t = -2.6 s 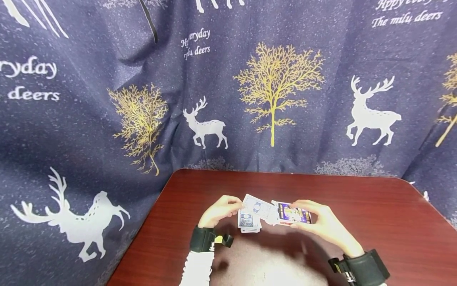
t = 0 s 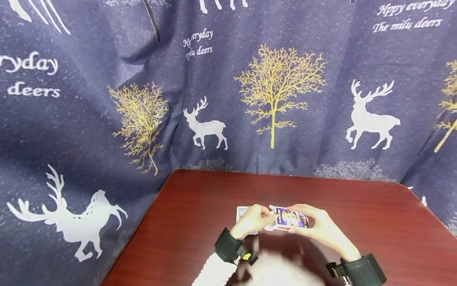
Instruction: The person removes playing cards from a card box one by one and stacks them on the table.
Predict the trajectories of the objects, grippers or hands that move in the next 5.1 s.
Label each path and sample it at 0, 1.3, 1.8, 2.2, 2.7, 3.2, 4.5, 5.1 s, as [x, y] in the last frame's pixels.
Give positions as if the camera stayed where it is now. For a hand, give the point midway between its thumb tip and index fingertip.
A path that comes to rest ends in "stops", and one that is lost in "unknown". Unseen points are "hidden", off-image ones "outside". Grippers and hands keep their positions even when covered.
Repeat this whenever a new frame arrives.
blue-backed playing card: hidden [266, 210] [254, 200] [244, 207] [237, 217] [244, 217] [245, 222] [245, 222]
left hand: [271, 223] [253, 210] [241, 200] [237, 199] [236, 204] [238, 205] [270, 222] [271, 224]

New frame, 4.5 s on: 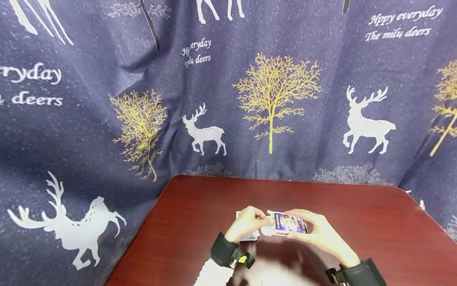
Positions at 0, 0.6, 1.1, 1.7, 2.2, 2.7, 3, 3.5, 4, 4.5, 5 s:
blue-backed playing card: hidden hidden [269, 220] [264, 214] [251, 211] [241, 218] [240, 222] [244, 220] [246, 221] [247, 221] [246, 225]
left hand: [269, 226] [269, 228] [262, 222] [251, 216] [242, 206] [236, 211] [238, 213] [237, 209] [238, 212] [238, 213] [252, 211]

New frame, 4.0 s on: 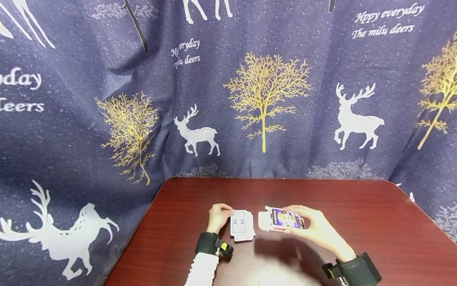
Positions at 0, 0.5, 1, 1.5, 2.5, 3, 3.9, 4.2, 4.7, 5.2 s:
blue-backed playing card: hidden hidden hidden hidden [260, 219] [243, 216] [233, 220] [235, 221] stops
left hand: [233, 212] [233, 213] [247, 210] [263, 225] [254, 224] [238, 217] [231, 215] [231, 214] [230, 215] [238, 210]

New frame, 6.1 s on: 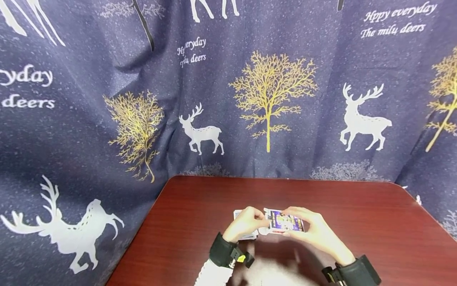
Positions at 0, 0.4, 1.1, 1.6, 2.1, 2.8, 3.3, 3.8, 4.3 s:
blue-backed playing card: hidden [265, 219] [249, 213] [240, 212] [239, 218] [239, 219] [243, 227] stops
left hand: [266, 227] [262, 225] [239, 213] [231, 212] [231, 211] [238, 210] [236, 206] [260, 221] [259, 222]

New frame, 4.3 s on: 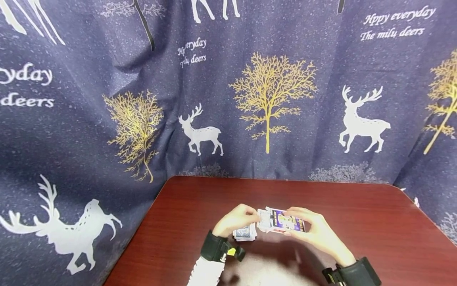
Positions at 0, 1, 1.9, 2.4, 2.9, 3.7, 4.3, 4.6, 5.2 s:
blue-backed playing card: [265, 218] [236, 213] [239, 223] [241, 225] [241, 225] [241, 225] [241, 225] [241, 225] hidden
blue-backed playing card: hidden hidden hidden hidden hidden hidden [264, 220] [253, 217] [239, 221]
left hand: [258, 223] [231, 207] [235, 214] [234, 211] [257, 218] [263, 232] [254, 224] [243, 219] [236, 215]

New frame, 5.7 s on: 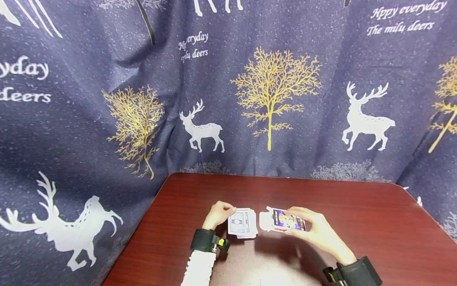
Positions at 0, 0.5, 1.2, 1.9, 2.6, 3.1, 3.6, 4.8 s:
blue-backed playing card: [236, 222] [237, 220] [240, 222] [243, 223] stops
left hand: [235, 212] [235, 208] [236, 210] [235, 213] [240, 213] [238, 212] [246, 209] [258, 224]

